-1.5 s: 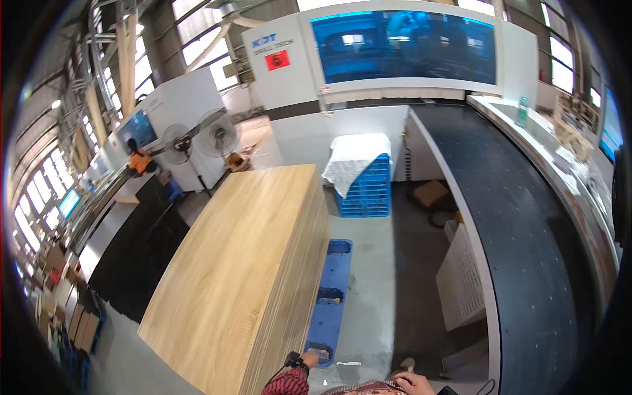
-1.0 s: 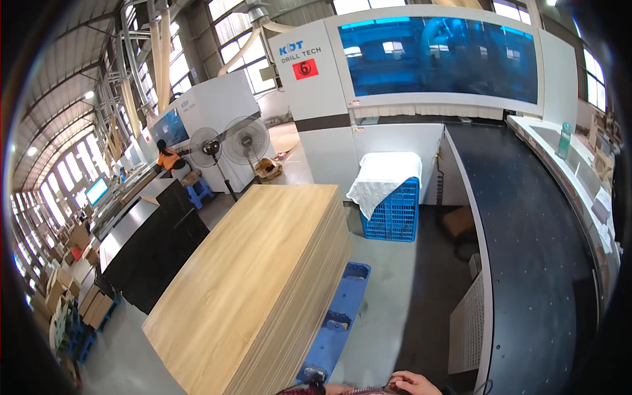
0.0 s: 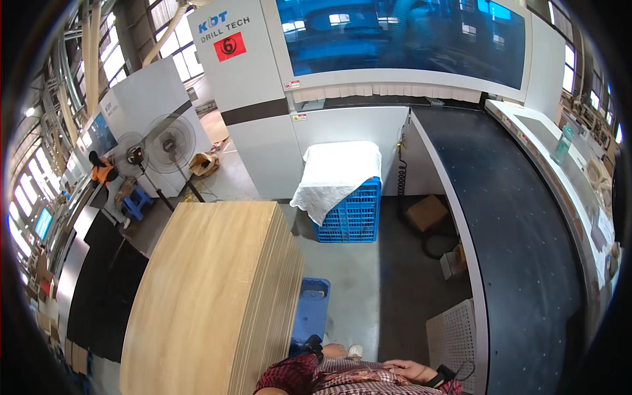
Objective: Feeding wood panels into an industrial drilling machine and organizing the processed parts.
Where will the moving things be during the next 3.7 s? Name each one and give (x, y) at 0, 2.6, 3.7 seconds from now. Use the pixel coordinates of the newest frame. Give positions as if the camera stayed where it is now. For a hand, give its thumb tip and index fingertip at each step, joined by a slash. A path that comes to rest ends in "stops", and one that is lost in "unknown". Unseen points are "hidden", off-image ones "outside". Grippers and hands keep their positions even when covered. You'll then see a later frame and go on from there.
translucent green water bottle: (562, 148) hidden (289, 224)
light teal bottle lid: (568, 131) hidden (290, 179)
left hand: (347, 354)/(342, 349) (427, 166)/(426, 168) (281, 249)/(281, 245)

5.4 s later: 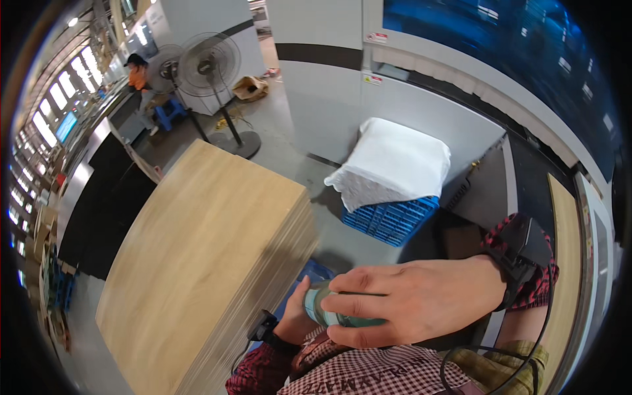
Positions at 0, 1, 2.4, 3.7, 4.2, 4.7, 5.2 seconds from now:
translucent green water bottle: (322, 304) (354, 340) (277, 339) (262, 316) (255, 307) (231, 315) (236, 303)
light teal bottle lid: (355, 307) (472, 289) (469, 306) (462, 309) (458, 310) (452, 312) (450, 311)
left hand: (308, 274)/(341, 278) (294, 275)/(361, 280) (104, 241)/(286, 178) (101, 222)/(268, 153) (107, 213)/(244, 147) (87, 232)/(228, 151) (94, 222)/(232, 145)
right hand: (380, 331)/(345, 327) (468, 323)/(478, 274) (464, 339)/(478, 281) (458, 340)/(465, 280) (454, 341)/(461, 284) (449, 342)/(455, 286) (448, 342)/(451, 286)

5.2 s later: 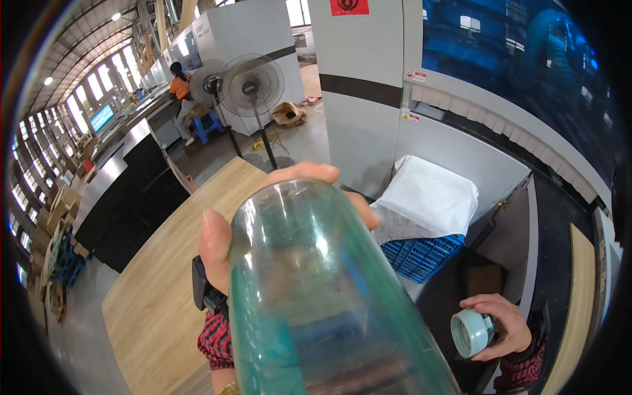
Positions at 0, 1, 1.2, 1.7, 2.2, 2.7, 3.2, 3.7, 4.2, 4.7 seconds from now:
translucent green water bottle: (322, 296) (312, 271) (323, 267) (335, 275) (313, 270) (277, 258) (365, 303) (409, 308) (418, 277) (425, 288)
light teal bottle lid: (472, 332) (474, 332) (479, 331) (477, 329) (475, 327) (477, 327) (478, 326) (486, 333) (490, 337) (490, 343)
left hand: (178, 210)/(332, 168) (326, 229)/(360, 219) (328, 231)/(364, 224) (337, 239)/(372, 232) (316, 236)/(352, 232) (284, 238)/(318, 229) (343, 245)/(380, 254) (357, 227)/(427, 236) (350, 191)/(437, 170) (350, 204)/(451, 185)

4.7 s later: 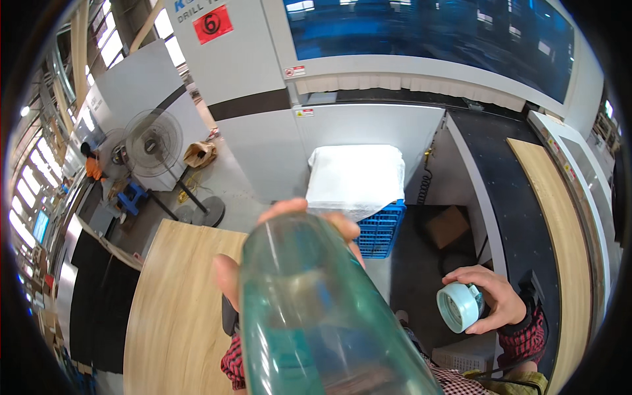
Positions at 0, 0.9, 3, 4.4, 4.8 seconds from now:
translucent green water bottle: (316, 311) (428, 276) (536, 238) (534, 236) (547, 226)
light teal bottle lid: (460, 306) (494, 273) (573, 222) (556, 237) (580, 204)
left hand: (205, 258)/(300, 193) (417, 251)/(435, 259) (540, 210)/(539, 234) (540, 216)/(541, 238) (550, 207)/(553, 226)
right hand: (464, 336)/(459, 278) (496, 301)/(503, 258) (573, 217)/(584, 220) (566, 212)/(580, 196) (576, 198)/(586, 189)

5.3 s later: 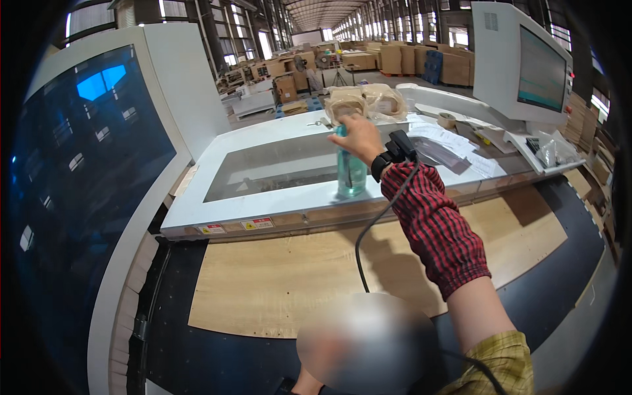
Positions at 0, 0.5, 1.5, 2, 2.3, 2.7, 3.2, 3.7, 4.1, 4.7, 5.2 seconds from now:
translucent green water bottle: (351, 168) (355, 154) stops
drilled light wood panel: (375, 269) (375, 269) (418, 347) (486, 383) (510, 379) (526, 391) hidden hidden hidden hidden hidden
left hand: (327, 337)/(335, 331) (323, 332)/(328, 326) (316, 348)/(312, 327) (386, 322)/(383, 306) (446, 308)/(433, 298) (487, 335)/(472, 332) (513, 356)/(507, 346) (535, 368)/(523, 356) unknown
right hand: (329, 137)/(340, 123) (351, 159)/(354, 136) (468, 381)/(470, 374) outside outside outside unknown

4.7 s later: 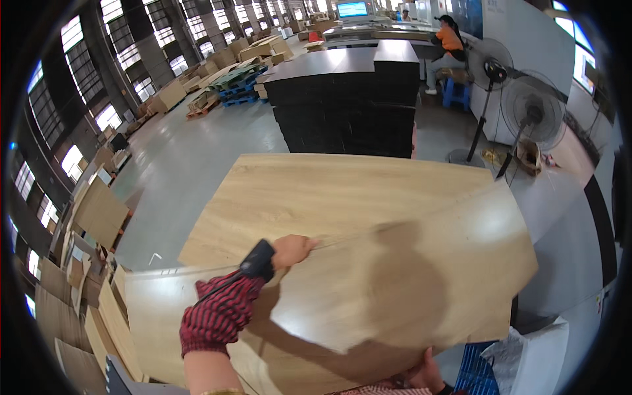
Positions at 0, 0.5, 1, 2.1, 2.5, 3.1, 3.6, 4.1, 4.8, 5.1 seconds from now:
drilled light wood panel: (346, 301) (344, 260) (301, 262) hidden hidden hidden hidden hidden hidden hidden
plain light wood panel: (113, 326) (113, 326) (113, 326) (113, 326) (113, 326) (113, 326) (115, 339) (121, 346) (98, 335) (93, 340)
left hand: (317, 242)/(303, 252) (351, 226)/(354, 210) (235, 345)/(237, 340) (129, 286)/(129, 280) unknown
right hand: (426, 348)/(404, 345) (377, 333)/(373, 341) (250, 295)/(245, 286) (153, 292)/(158, 295) (149, 287)/(153, 292) (141, 318)/(144, 321) (151, 353)/(157, 353) (151, 351)/(154, 351) (117, 332)/(119, 334) (106, 320)/(110, 325)

